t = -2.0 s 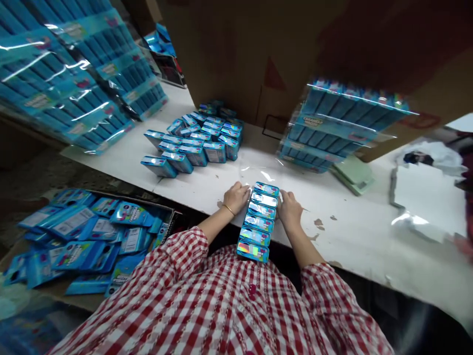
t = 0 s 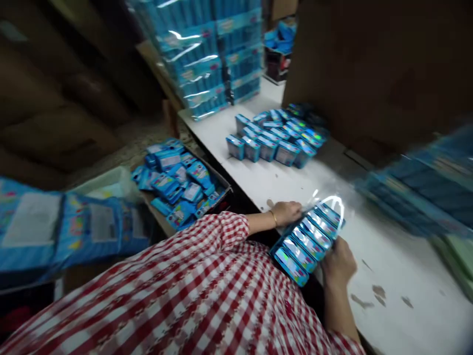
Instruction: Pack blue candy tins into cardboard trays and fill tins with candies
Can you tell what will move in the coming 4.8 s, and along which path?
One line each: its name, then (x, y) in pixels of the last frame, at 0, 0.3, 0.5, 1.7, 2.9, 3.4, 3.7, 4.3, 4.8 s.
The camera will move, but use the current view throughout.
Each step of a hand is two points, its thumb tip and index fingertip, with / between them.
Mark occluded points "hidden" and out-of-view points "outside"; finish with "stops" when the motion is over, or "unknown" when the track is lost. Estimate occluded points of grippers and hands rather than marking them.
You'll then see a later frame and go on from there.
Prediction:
tray filled with six blue tins: (309, 242) (315, 241) (313, 237) (300, 239) (300, 242) (298, 206) (301, 205) stops
clear plastic bag: (329, 207) (329, 212) (328, 212) (315, 223) (310, 239) (299, 205) (299, 204) stops
left hand: (301, 214)/(298, 214) (299, 216)/(294, 215) (296, 218)/(289, 218) (291, 227)/(284, 229) (267, 255)/(256, 256) (264, 177)/(264, 178) (260, 198)/(262, 198) (261, 203)/(262, 200) (264, 189)/(265, 194)
right hand: (328, 241)/(327, 241) (328, 239)/(329, 249) (326, 241)/(325, 248) (321, 254)/(318, 252) (300, 300)/(295, 309) (291, 237)/(285, 237) (362, 224)/(355, 224) (343, 221)/(342, 224) (345, 221)/(346, 223)

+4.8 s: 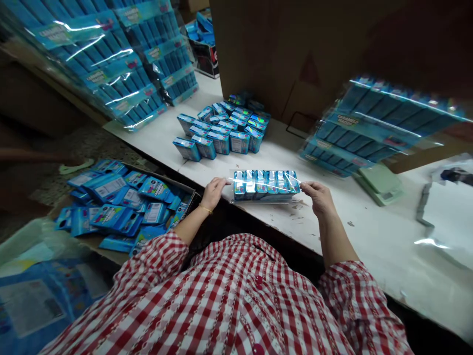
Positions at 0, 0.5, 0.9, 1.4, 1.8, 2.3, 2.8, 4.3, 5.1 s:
tray filled with six blue tins: (266, 184) (321, 164) outside (460, 62) (375, 146) stops
clear plastic bag: (265, 182) (324, 156) outside (461, 55) (375, 146) stops
foldable white and blue cardboard tray: (451, 217) (451, 217) (451, 217) (451, 217) (472, 222) outside (378, 237) (292, 203) (282, 204)
flat white cardboard blank: hidden hidden hidden hidden hidden hidden (388, 246) (342, 231) (342, 231)
left hand: (228, 182)/(231, 186) (271, 126)/(264, 137) outside (394, 37)/(372, 31) (307, 191)/(303, 189) (290, 197)/(284, 195) (292, 237)/(292, 239) (258, 214)/(262, 214) (264, 219)/(259, 219)
right hand: (299, 185)/(300, 186) (376, 146)/(372, 154) outside outside (420, 214)/(435, 222) outside (375, 261)/(365, 256) (291, 235)/(282, 230) (289, 242)/(283, 236)

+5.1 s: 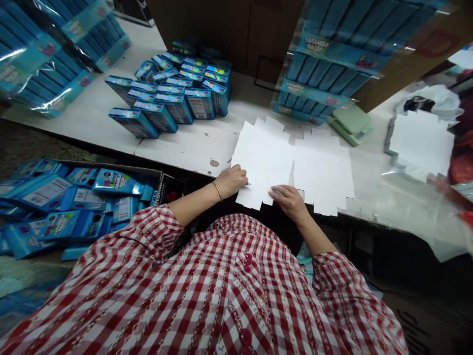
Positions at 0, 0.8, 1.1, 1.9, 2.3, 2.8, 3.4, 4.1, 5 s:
foldable white and blue cardboard tray: (262, 163) (266, 162) (268, 162) (263, 154) (263, 154) (259, 150) (255, 148) (261, 149) (252, 163)
left hand: (247, 183)/(242, 184) (247, 189)/(245, 193) (246, 189)/(244, 193) (257, 179)/(253, 180) (257, 180)/(255, 182) (253, 179)/(257, 180) (252, 175)/(253, 172) (252, 186)/(254, 183) (241, 142)/(232, 130)
right hand: (275, 198)/(269, 194) (274, 199)/(265, 196) (271, 196)/(265, 197) (261, 180)/(259, 182) (267, 194)/(264, 177) (271, 183)/(275, 163) (265, 185)/(271, 166) (260, 182)/(259, 171) (242, 201)/(239, 203)

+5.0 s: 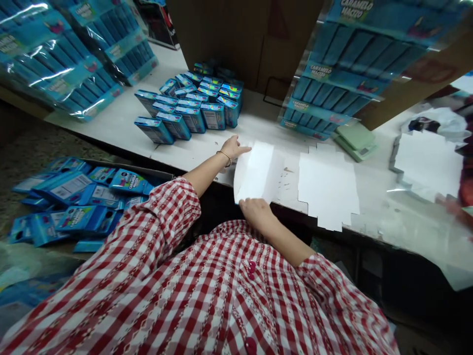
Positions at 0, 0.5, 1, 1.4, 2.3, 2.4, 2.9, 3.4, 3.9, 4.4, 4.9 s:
foldable white and blue cardboard tray: (257, 173) (251, 194) (251, 196) (251, 196) (251, 200) (250, 199) (259, 176) (257, 161) (255, 167) (273, 174) (269, 171)
left hand: (248, 152)/(240, 141) (246, 168)/(250, 169) (252, 169)/(249, 159) (252, 170)/(247, 164) (247, 173)/(248, 170) (247, 173)/(248, 170) (254, 184)/(258, 170) (249, 181)/(255, 167) (252, 186)/(245, 185) (253, 171)/(251, 174) (255, 183)/(249, 179)
right hand: (245, 208)/(242, 210) (271, 170)/(266, 170) (265, 170)/(263, 171) (265, 170)/(264, 167) (259, 175)/(257, 172) (257, 173)/(255, 171) (278, 173)/(277, 170) (267, 175)/(271, 164) (261, 186)/(261, 185) (284, 170)/(276, 160) (268, 185)/(273, 185)

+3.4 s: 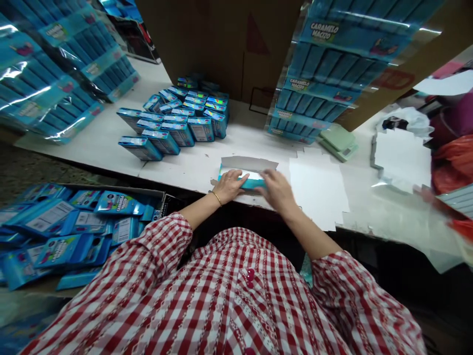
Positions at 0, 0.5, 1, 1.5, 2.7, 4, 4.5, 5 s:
foldable white and blue cardboard tray: (248, 174) (246, 178) (262, 185) (258, 180) (238, 176) (235, 190) stops
bunch of three blue candy tins: (161, 142) (161, 142) (161, 142) (161, 142) (161, 142) (184, 160) (237, 160) (238, 159)
left hand: (242, 190)/(247, 176) (246, 195)/(239, 195) (245, 181)/(244, 183) (249, 192)/(243, 188) (220, 167)/(210, 152) (189, 180)/(173, 148) (244, 180)/(220, 144) (245, 181)/(228, 149)
right hand: (259, 184)/(262, 173) (254, 194)/(254, 192) (275, 177)/(267, 169) (261, 193)/(266, 191) (225, 146)/(221, 138) unknown

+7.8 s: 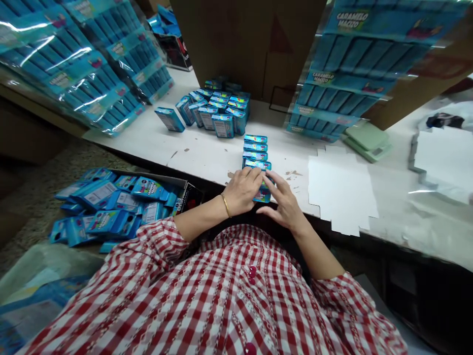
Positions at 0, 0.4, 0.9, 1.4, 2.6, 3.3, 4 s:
pair of blue candy tins: (261, 190) (256, 189) (249, 184) (254, 170) (260, 182) stops
clear plastic bag: hidden hidden hidden hidden (383, 183) (261, 168) (249, 160)
left hand: (258, 196)/(264, 174) (257, 194)/(258, 170) (253, 201)/(242, 164) (230, 170)/(245, 163) (276, 168)/(271, 165) (267, 177)/(260, 153) (235, 155)/(235, 160)
right hand: (257, 207)/(263, 176) (255, 199)/(254, 183) (240, 197)/(243, 167) (224, 190)/(228, 162) (380, 181)/(369, 189) (265, 168)/(274, 177) (276, 168)/(277, 164)

